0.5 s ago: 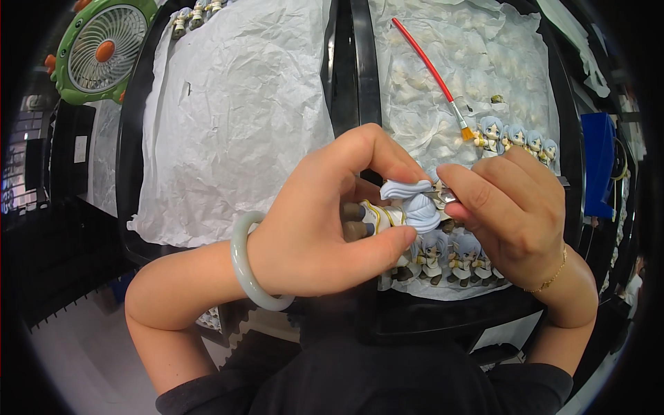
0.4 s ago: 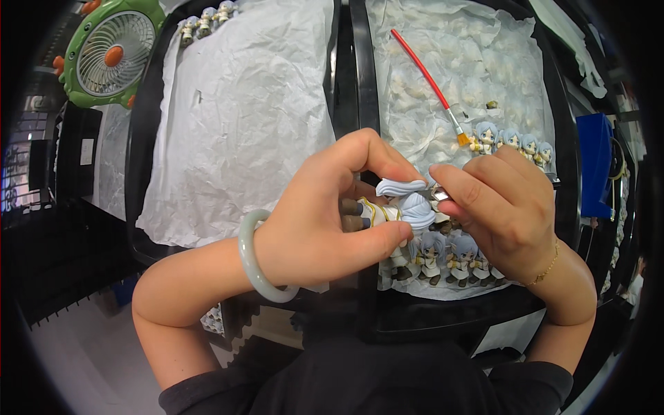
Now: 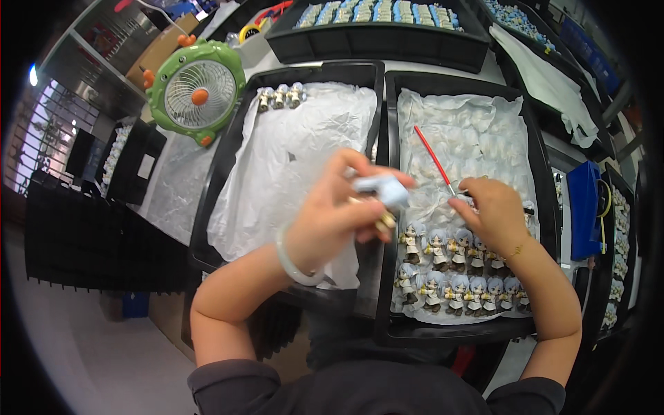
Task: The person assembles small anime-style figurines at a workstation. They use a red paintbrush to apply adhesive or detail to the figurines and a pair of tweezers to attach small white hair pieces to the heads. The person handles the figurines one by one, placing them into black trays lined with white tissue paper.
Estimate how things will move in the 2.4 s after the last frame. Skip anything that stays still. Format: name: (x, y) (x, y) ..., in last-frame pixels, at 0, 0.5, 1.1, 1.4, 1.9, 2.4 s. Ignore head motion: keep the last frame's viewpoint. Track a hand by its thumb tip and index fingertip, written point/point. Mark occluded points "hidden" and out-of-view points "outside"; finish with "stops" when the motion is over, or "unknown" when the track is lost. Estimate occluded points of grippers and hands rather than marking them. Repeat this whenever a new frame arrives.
blue-haired figurine: (380, 200) (282, 77) hidden hidden hidden hidden
black-handled metal tool: (494, 201) (480, 206) hidden hidden hidden hidden
white tissue paper sheet: (285, 171) (285, 171) (285, 171) (285, 171) (285, 171) (337, 158)
left hand: (374, 202)/(364, 164) (284, 90)/(284, 60) (289, 100)/(300, 78) (289, 101)/(297, 78) (289, 110)/(294, 84) (296, 166)/(303, 131)
right hand: (458, 204)/(467, 195) (445, 211)/(456, 209) (437, 204)/(434, 201) (434, 204)/(432, 200) (431, 197)/(428, 194) (428, 196)/(426, 192)

